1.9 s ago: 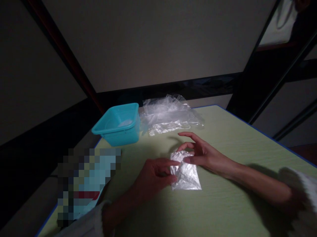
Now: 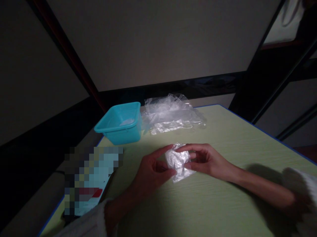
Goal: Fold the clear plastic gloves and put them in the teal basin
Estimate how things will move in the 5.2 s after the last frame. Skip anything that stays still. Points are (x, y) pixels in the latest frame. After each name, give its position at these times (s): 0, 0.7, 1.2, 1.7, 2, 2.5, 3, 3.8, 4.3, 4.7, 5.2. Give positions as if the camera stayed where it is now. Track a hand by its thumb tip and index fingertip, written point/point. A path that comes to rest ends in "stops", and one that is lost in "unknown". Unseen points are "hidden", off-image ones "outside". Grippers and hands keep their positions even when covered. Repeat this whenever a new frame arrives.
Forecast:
folded clear plastic glove: (179, 163) (179, 162) (179, 157) (179, 157) (179, 158) (180, 157) (180, 153) (179, 153) (204, 131) (214, 101) (188, 128)
teal plastic basin: (120, 122) (120, 122) (120, 122) (120, 122) (120, 122) (120, 122) (120, 122) (124, 120) (145, 118) (174, 134) (189, 148)
left hand: (178, 172)/(173, 146) (178, 172)/(172, 145) (174, 164)/(164, 135) (171, 163)/(169, 147) (171, 163)/(167, 145) (166, 160)/(165, 140) (139, 140)/(136, 122) (130, 133)/(133, 133) (140, 148)/(149, 148) (157, 174)/(168, 176) (164, 191)/(176, 196)
right hand: (184, 167)/(176, 154) (184, 167)/(174, 148) (184, 162)/(174, 145) (183, 163)/(173, 145) (183, 165)/(173, 145) (182, 163)/(172, 145) (180, 158)/(173, 142) (181, 157)/(173, 141) (204, 140)/(197, 119) (219, 108)/(211, 85) (193, 126)/(177, 119)

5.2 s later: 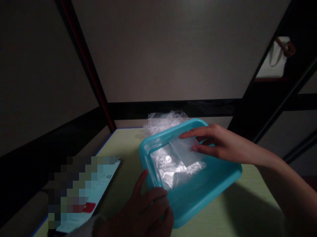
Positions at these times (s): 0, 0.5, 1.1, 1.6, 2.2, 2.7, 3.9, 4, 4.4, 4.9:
folded clear plastic glove: (187, 149) (188, 157) (186, 157) (183, 161) (180, 162) (180, 161) (179, 161) (178, 161) (176, 160) (163, 146)
teal plastic basin: (187, 168) (189, 172) (189, 172) (188, 171) (189, 173) (188, 172) (187, 170) (186, 170) (183, 167) (162, 142)
left hand: (161, 211)/(172, 218) (164, 210)/(174, 218) (170, 218)/(175, 219) (171, 218)/(175, 219) (170, 215)/(175, 218) (170, 216)/(175, 217) (171, 214)/(176, 218) (170, 213)/(175, 216) (165, 207)/(173, 212) (152, 178)/(158, 179)
right hand: (192, 148)/(178, 139) (199, 152)/(173, 138) (205, 155)/(172, 142) (200, 157)/(173, 151) (194, 155)/(178, 150) (197, 165)/(191, 167) (195, 161)/(179, 166) (197, 161)/(178, 165) (198, 159)/(177, 161) (199, 136)/(183, 130)

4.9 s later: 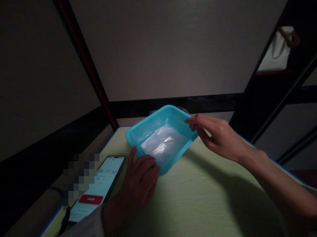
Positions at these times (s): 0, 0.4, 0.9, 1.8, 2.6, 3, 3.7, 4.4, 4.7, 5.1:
folded clear plastic glove: (164, 142) (137, 130) (134, 131) (130, 133) stops
teal plastic basin: (163, 138) (132, 129) (126, 132) stops
clear plastic glove: hidden hidden hidden hidden hidden (178, 162) (181, 169) (186, 184) (192, 190) (182, 181)
left hand: (154, 171)/(160, 172) (138, 143)/(138, 142) (133, 140)/(134, 138) (151, 152)/(155, 147) (166, 170)/(169, 163) (165, 162)/(159, 150) (169, 168)/(167, 150) (161, 173)/(167, 150) (164, 182)/(172, 152) (158, 174)/(164, 149)
right hand: (199, 130)/(184, 125) (195, 137)/(185, 135) (178, 153)/(176, 149) (176, 159)/(173, 154) (185, 149)/(179, 144) (175, 193)/(164, 179) (184, 166)/(181, 156) (190, 155)/(188, 146) (181, 168)/(180, 150) (198, 159)/(191, 145)

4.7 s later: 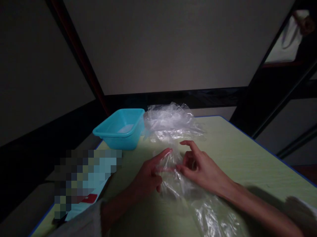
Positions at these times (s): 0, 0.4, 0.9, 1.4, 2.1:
clear plastic glove: (191, 190) (180, 180) (191, 189) stops
left hand: (161, 182)/(171, 149) (155, 173)/(162, 146) (164, 178)/(173, 170) (175, 199)/(175, 201) (176, 195)/(175, 202)
right hand: (179, 166)/(178, 147) (198, 157)/(191, 142) (185, 167)/(181, 171) stops

